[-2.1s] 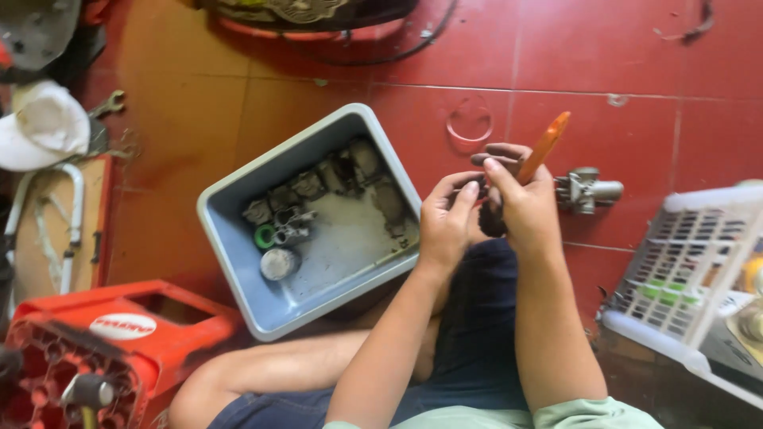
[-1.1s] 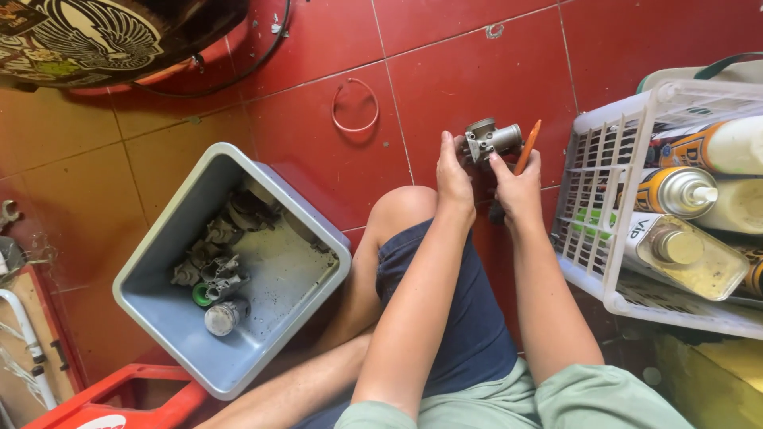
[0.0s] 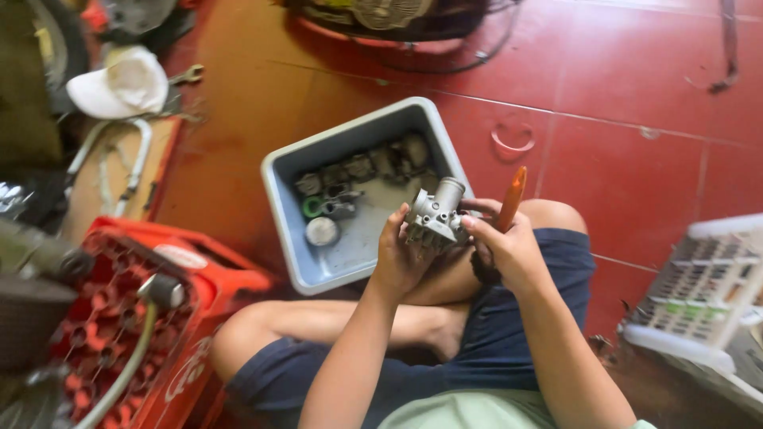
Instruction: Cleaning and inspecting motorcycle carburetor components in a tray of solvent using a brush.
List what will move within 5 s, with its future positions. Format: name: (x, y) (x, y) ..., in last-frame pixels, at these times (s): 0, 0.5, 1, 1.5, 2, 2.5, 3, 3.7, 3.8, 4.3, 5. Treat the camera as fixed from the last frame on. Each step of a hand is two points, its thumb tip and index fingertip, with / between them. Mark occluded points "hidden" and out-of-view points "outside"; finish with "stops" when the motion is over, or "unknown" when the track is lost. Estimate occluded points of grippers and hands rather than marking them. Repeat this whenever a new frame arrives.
orange-handled paintbrush: (503, 223) (432, 241) (371, 295) (376, 270) (375, 267) (363, 261) (361, 244) (365, 238) (360, 245) (400, 215) (339, 277)
silver carburetor body: (435, 218) (339, 240) (329, 251) (312, 249) (314, 246) (315, 241) (335, 235) (326, 233) (327, 233) (313, 242) (317, 235)
left hand: (435, 249)/(407, 205) (306, 232)/(336, 223) (304, 230)/(319, 219) (291, 238)/(300, 221) (291, 234)/(299, 217) (294, 228)/(307, 213) (308, 219)/(340, 212) (300, 226)/(325, 214) (305, 221)/(327, 212) (281, 228)/(309, 220) (287, 226)/(297, 232)
right hand: (468, 222)/(467, 202) (410, 231)/(396, 230) (341, 280)/(334, 270) (346, 266)/(348, 266) (342, 264)/(346, 261) (329, 252)/(330, 254) (330, 236)/(328, 233) (332, 246)/(339, 244) (330, 239)/(329, 235) (368, 214)/(369, 211) (316, 269)/(305, 265)

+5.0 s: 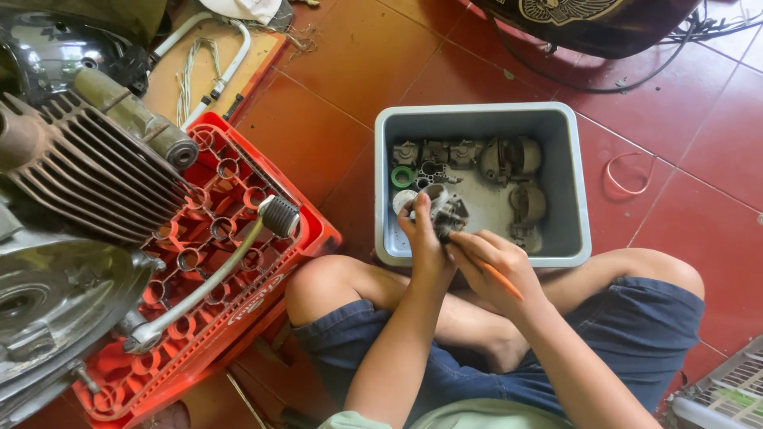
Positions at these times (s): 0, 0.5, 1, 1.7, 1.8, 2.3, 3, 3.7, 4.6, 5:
orange-handled paintbrush: (480, 263) (494, 260) (535, 272) (544, 244) (546, 248) (539, 253) (539, 254) (555, 248) (538, 270) (577, 254)
silver carburetor body: (445, 212) (446, 204) (440, 206) (455, 224) (458, 228) (466, 232) (464, 237) (470, 234) (455, 254) (455, 253)
left hand: (417, 190)/(410, 200) (434, 189)/(412, 193) (438, 200)/(408, 187) (440, 197)/(453, 190) (446, 202)/(459, 192) (459, 209)/(463, 207) (457, 209)/(459, 216) (460, 206)/(467, 201) (401, 203)/(456, 221) (403, 203)/(458, 228)
right hand: (455, 247)/(449, 238) (461, 241)/(458, 232) (491, 250)/(493, 239) (505, 230)/(508, 227) (499, 227)/(500, 226) (496, 234)/(497, 231) (495, 237)/(497, 236) (509, 227)/(506, 223) (490, 258)/(488, 259) (542, 235)/(527, 237)

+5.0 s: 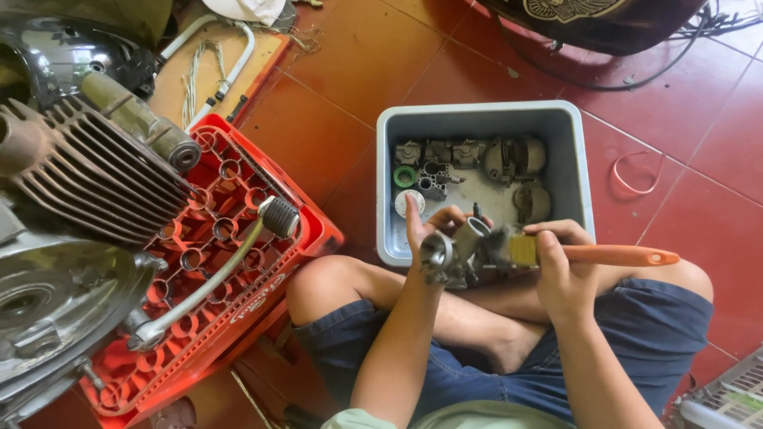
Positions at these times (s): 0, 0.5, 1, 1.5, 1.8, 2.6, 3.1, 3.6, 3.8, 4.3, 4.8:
orange-handled paintbrush: (578, 253) (544, 249) (530, 291) (526, 276) (540, 261) (567, 245) (553, 264) (545, 265) (572, 256) (553, 278) (578, 259)
silver carburetor body: (455, 251) (479, 223) (464, 234) (461, 235) (462, 235) (454, 235) (448, 261) (449, 258) (440, 247) (435, 238) (440, 221)
left hand: (404, 201)/(459, 226) (463, 207)/(467, 199) (448, 191)/(470, 199) (447, 199)/(457, 202) (446, 199)/(458, 204) (449, 198)/(469, 206) (454, 216)/(483, 215) (456, 214)/(475, 218) (436, 204)/(458, 214) (419, 200)/(440, 208) (419, 193)/(433, 203)
right hand: (543, 233)/(527, 235) (532, 224)/(517, 215) (484, 264)/(486, 247) (491, 251)/(490, 245) (497, 237)/(498, 229) (517, 234)/(510, 228) (504, 263)/(505, 261) (494, 257)/(493, 264) (519, 251)/(525, 266) (502, 269)/(506, 282) (526, 228)/(526, 236)

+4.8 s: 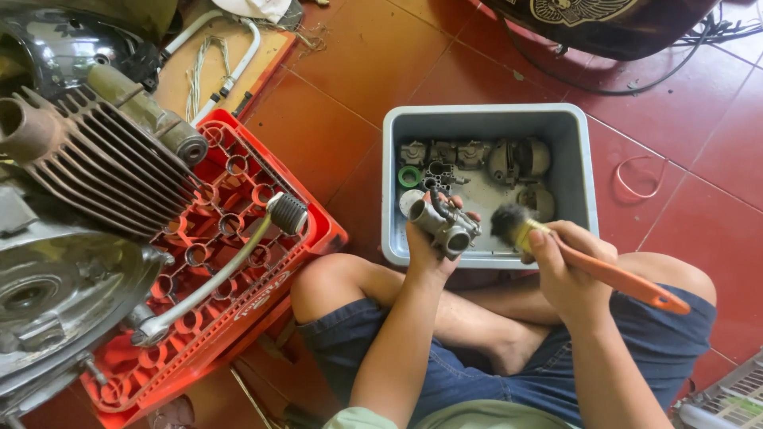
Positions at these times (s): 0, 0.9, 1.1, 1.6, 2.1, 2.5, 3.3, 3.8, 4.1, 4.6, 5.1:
orange-handled paintbrush: (584, 262) (548, 260) (563, 258) (533, 270) (531, 269) (557, 255) (559, 256) (532, 267) (523, 279) (540, 273) (625, 262)
silver carburetor body: (445, 222) (456, 208) (454, 212) (456, 218) (462, 223) (463, 219) (462, 225) (460, 211) (462, 221) (456, 228) (403, 205)
left hand: (424, 193)/(438, 203) (426, 188)/(458, 184) (411, 194)/(453, 188) (422, 198)/(462, 199) (429, 202)/(468, 202) (434, 205)/(465, 202) (437, 215)/(465, 213) (450, 206)/(442, 211) (440, 205)/(458, 208) (436, 218)/(462, 216) (387, 203)/(425, 198)
right hand: (533, 230)/(533, 238) (518, 232)/(512, 231) (518, 234)/(513, 239) (494, 250)/(492, 259) (494, 244)/(498, 251) (516, 235)/(515, 248) (512, 243)/(515, 257) (502, 244)/(507, 258) (492, 255)/(497, 264) (508, 249)/(508, 254) (631, 237)/(588, 231)

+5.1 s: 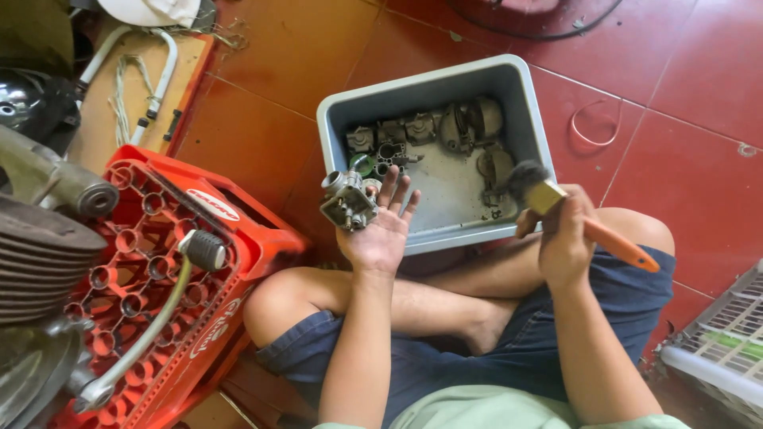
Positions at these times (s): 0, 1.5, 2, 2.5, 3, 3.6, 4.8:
orange-handled paintbrush: (581, 222) (572, 175) (542, 183) (499, 183) (496, 179) (480, 153) (480, 153)
silver carburetor body: (348, 200) (407, 173) (427, 181) (439, 183) (431, 194) (430, 194) (421, 184)
left hand: (332, 201)/(369, 189) (408, 183)/(402, 187) (438, 199)/(413, 184) (447, 182)/(425, 182) (450, 199)/(417, 191) (432, 213)/(418, 179) (468, 201)/(468, 194)
right hand: (580, 197)/(540, 194) (559, 161)/(546, 153) (508, 183)/(516, 164) (494, 188)/(502, 180) (498, 198)/(505, 179) (512, 205)/(511, 210) (478, 196)/(471, 193)

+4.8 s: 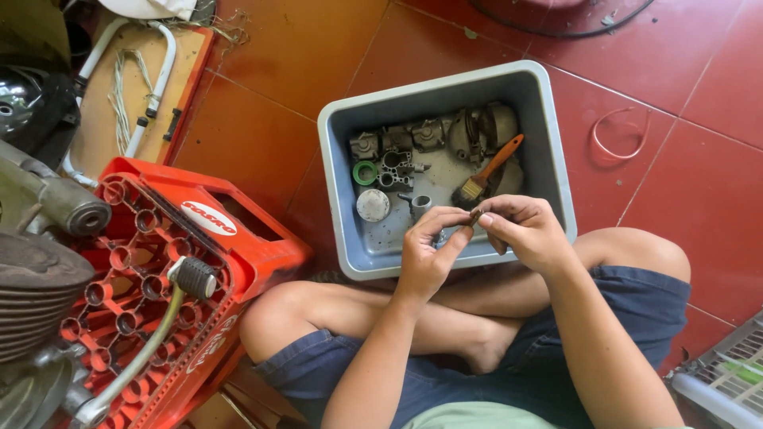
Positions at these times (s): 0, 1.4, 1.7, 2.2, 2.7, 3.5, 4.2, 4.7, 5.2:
silver carburetor body: (421, 210) (421, 210) (421, 210) (421, 210) (421, 210) (421, 210) (428, 212) (427, 204) (440, 214)
small brass carburetor jet: (472, 218) (473, 225) (470, 223) (466, 218) (460, 214) (464, 217) (486, 199) (502, 202) (475, 230)
left hand: (473, 229)/(473, 221) (469, 234)/(469, 230) (470, 232)/(469, 226) (461, 223)/(462, 218) (452, 219)/(461, 220) (464, 225)/(462, 218) (438, 231)/(418, 195) (396, 199)/(422, 199) (411, 211)/(417, 190)
right hand: (485, 219)/(477, 214) (484, 220)/(475, 212) (482, 219)/(472, 214) (483, 216)/(467, 210) (463, 221)/(461, 205) (470, 217)/(470, 211) (484, 203)/(489, 189) (509, 213)/(515, 197) (473, 235)/(479, 217)

